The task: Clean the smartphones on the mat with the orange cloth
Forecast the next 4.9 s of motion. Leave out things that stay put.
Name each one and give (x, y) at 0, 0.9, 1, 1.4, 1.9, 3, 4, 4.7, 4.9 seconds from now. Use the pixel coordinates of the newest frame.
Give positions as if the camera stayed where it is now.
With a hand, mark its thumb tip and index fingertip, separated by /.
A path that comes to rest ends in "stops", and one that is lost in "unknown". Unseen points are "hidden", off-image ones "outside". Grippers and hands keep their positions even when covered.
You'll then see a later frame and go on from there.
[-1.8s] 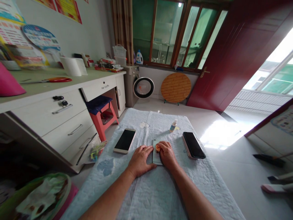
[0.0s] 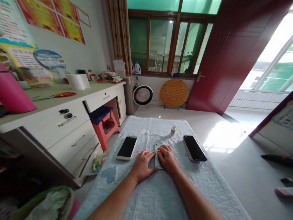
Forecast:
left hand: (158, 171)/(157, 154) (158, 170)/(157, 154) (158, 170)/(157, 154) (158, 170)/(157, 154) (157, 171)/(157, 155) (161, 169)/(155, 149) (163, 173)/(158, 149) (165, 173)/(159, 151) (167, 172)/(160, 151)
right hand: (158, 153)/(156, 152) (159, 153)/(157, 152) (159, 153)/(157, 152) (160, 153)/(157, 153) (161, 152)/(161, 150) (161, 156)/(157, 154) (165, 152)/(162, 152) stops

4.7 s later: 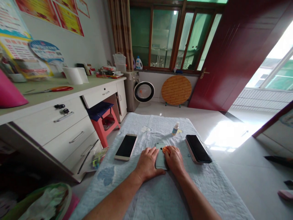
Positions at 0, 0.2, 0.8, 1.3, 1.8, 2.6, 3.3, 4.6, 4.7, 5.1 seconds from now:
orange cloth: (165, 150) (165, 150) (166, 147) (169, 147) (172, 149) (173, 149) (177, 154) stops
smartphone with light blue back: (161, 156) (161, 157) (162, 155) (154, 146) (156, 145) (160, 153) (157, 153) (196, 145) stops
left hand: (166, 175)/(161, 151) (169, 175)/(161, 151) (168, 166)/(162, 152) (153, 152)/(154, 146) (155, 150)/(154, 148) (159, 160)/(157, 150) (147, 148)/(149, 140) (150, 148)/(149, 142) stops
right hand: (167, 150)/(165, 151) (166, 151)/(164, 151) (166, 147)/(165, 147) (170, 148)/(169, 148) (173, 149)/(171, 150) (174, 151)/(172, 145) (157, 162)/(158, 148) (195, 146)/(200, 138) stops

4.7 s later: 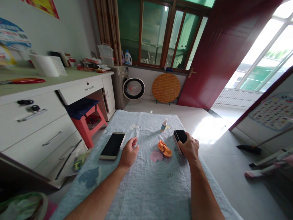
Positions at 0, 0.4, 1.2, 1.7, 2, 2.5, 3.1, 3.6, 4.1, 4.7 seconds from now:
orange cloth: (165, 149) (165, 149) (161, 146) (162, 146) (161, 146) (161, 145) (160, 148) (159, 148) (150, 151) (149, 150)
gold smartphone: (113, 145) (113, 145) (116, 144) (115, 144) (115, 141) (143, 154) (140, 157) (149, 154) stops
left hand: (138, 145)/(137, 139) (137, 146)/(138, 139) (124, 143)/(114, 137) (120, 143)/(111, 135) (122, 138)/(112, 129) (146, 158)/(144, 144) (135, 178)/(141, 147) (150, 173)/(146, 147) (151, 159)/(149, 147) (145, 150)/(149, 147)
right hand: (180, 141)/(185, 133) (180, 140)/(185, 133) (159, 149)/(160, 140) (160, 149)/(160, 140) (160, 149)/(160, 139) (162, 149)/(158, 146) (163, 149)/(159, 147) (160, 146)/(158, 140) (158, 153)/(153, 141) (155, 151)/(150, 150)

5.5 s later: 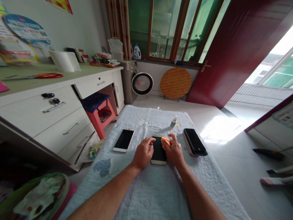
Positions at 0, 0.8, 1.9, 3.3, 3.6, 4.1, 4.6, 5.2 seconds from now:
orange cloth: (165, 142) (163, 147) (160, 150) (160, 147) (164, 143) (159, 148) (164, 142) (153, 136)
left hand: (152, 146)/(156, 141) (151, 147)/(155, 143) (151, 147)/(155, 142) (153, 175)/(154, 140) (157, 173)/(153, 141) (162, 170)/(154, 142) (159, 168)/(157, 149) (159, 166)/(159, 149)
right hand: (164, 141)/(167, 137) (165, 153)/(160, 149) (164, 154)/(158, 153) (161, 148)/(158, 149) (164, 142)/(162, 141) (160, 150)/(156, 150) (164, 142)/(162, 142) (155, 136)/(152, 136)

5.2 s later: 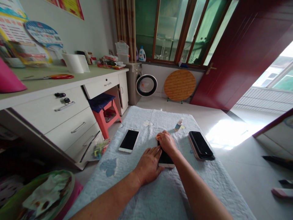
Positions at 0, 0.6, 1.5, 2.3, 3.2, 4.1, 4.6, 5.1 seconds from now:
orange cloth: (158, 138) (161, 138) (171, 136) (167, 154) (172, 157) (165, 140) (166, 164) (167, 139)
right hand: (160, 138)/(157, 138) (162, 137)/(159, 137) (171, 137)/(168, 136) (170, 154)/(165, 155) (175, 158)/(171, 158) (167, 141)/(163, 141) (169, 163)/(164, 166) (168, 139)/(166, 139)

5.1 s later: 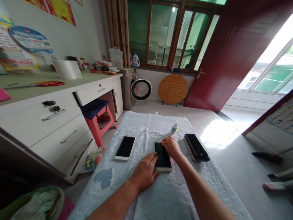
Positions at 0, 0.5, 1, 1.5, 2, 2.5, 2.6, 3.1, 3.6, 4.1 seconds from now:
orange cloth: (164, 143) (161, 142) (158, 150) (162, 161) (157, 140) (156, 148) (156, 154) (162, 154) (161, 167) (173, 162)
left hand: (159, 172)/(160, 158) (159, 172)/(160, 158) (158, 171)/(157, 154) (159, 172)/(159, 156) (160, 172)/(160, 155) (157, 170)/(155, 149) (157, 169)/(155, 147) (159, 171)/(160, 154) stops
right hand: (165, 143)/(162, 144) (163, 142)/(159, 142) (160, 150)/(156, 152) (165, 161)/(161, 163) (159, 141)/(155, 141) (158, 148)/(154, 149) (158, 155)/(154, 158) (164, 154)/(160, 156) (163, 168)/(160, 170) (175, 163)/(173, 164)

